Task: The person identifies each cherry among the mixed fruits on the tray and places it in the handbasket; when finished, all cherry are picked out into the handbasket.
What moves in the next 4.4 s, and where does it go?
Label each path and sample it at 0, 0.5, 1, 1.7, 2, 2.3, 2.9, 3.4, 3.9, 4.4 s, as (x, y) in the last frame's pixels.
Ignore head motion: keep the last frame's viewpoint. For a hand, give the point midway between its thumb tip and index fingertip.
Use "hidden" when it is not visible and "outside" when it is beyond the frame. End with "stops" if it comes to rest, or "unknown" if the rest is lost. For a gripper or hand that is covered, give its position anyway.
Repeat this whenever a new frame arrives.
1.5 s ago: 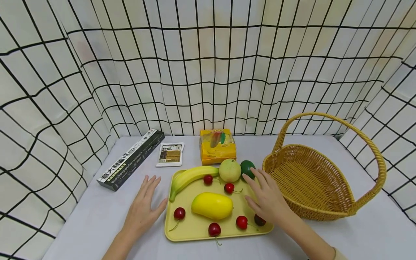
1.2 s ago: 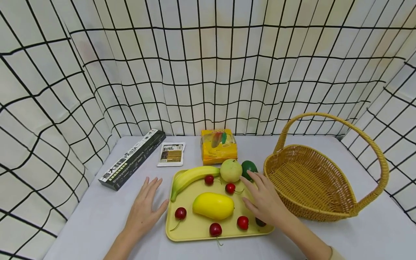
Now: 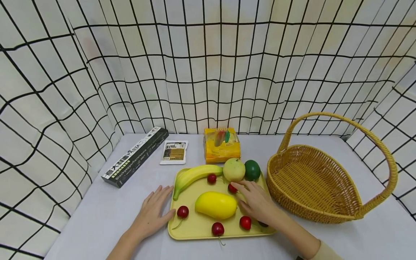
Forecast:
bright red cherry: (232, 188) (232, 189) (235, 192) (238, 193) (239, 194) (241, 192) (244, 190) (254, 182) (265, 175) (276, 170)
right hand: (227, 191) (224, 191) (226, 192) (229, 193) (230, 194) (230, 193) (234, 190) (243, 182) (255, 175) (265, 171)

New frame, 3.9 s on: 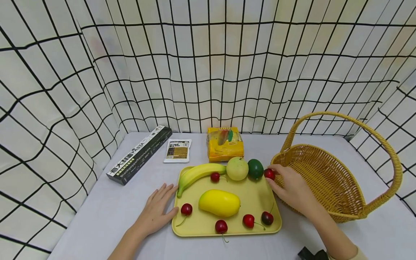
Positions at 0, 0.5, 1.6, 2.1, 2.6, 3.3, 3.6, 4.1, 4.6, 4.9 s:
bright red cherry: (269, 174) (280, 169) (285, 168) (282, 172) (281, 177) (284, 181) (284, 181) (282, 182) stops
right hand: (259, 174) (269, 169) (275, 167) (271, 171) (271, 177) (271, 182) (272, 183) (272, 182) (273, 176) (272, 170)

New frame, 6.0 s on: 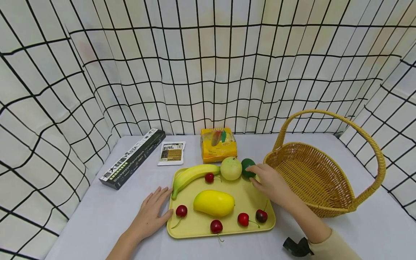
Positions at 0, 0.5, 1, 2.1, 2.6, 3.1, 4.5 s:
right hand: (240, 175) (227, 177) (217, 178) (200, 181) (199, 183) (199, 187) (199, 181)

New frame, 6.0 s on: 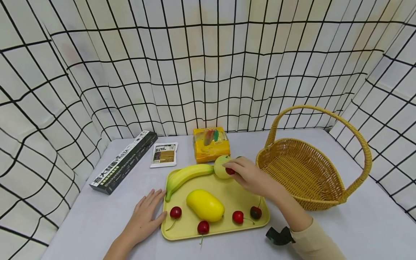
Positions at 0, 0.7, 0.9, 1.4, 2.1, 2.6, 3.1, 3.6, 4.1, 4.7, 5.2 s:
small dark red cherry: (231, 170) (254, 166) (260, 164) (268, 164) (266, 170) stops
right hand: (219, 171) (242, 168) (247, 167) (258, 166) (255, 171) (255, 172) (257, 171) (259, 171) (259, 167) (253, 166) (237, 174)

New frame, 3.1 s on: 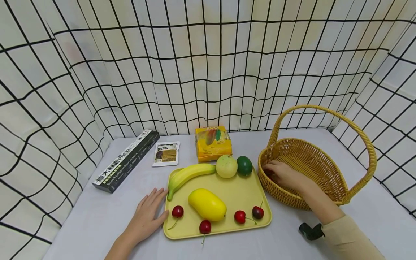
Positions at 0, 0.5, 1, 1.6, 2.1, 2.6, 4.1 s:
right hand: (259, 171) (261, 171) (261, 167) (255, 166) (239, 174) (221, 192) (193, 231)

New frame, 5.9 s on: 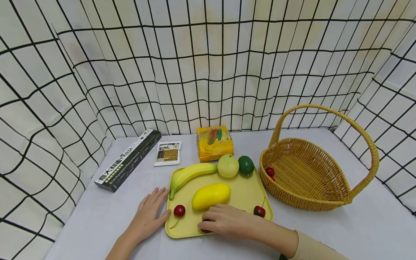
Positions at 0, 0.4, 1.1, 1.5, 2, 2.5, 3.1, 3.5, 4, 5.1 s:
dark red cherry with a long stem: (206, 227) (206, 227) (207, 226) (211, 224) (216, 217) (228, 200) (253, 179) (268, 172) (278, 170) (278, 177)
right hand: (196, 228) (196, 229) (198, 227) (201, 226) (207, 218) (219, 202) (242, 181) (257, 173) (266, 171) (268, 178)

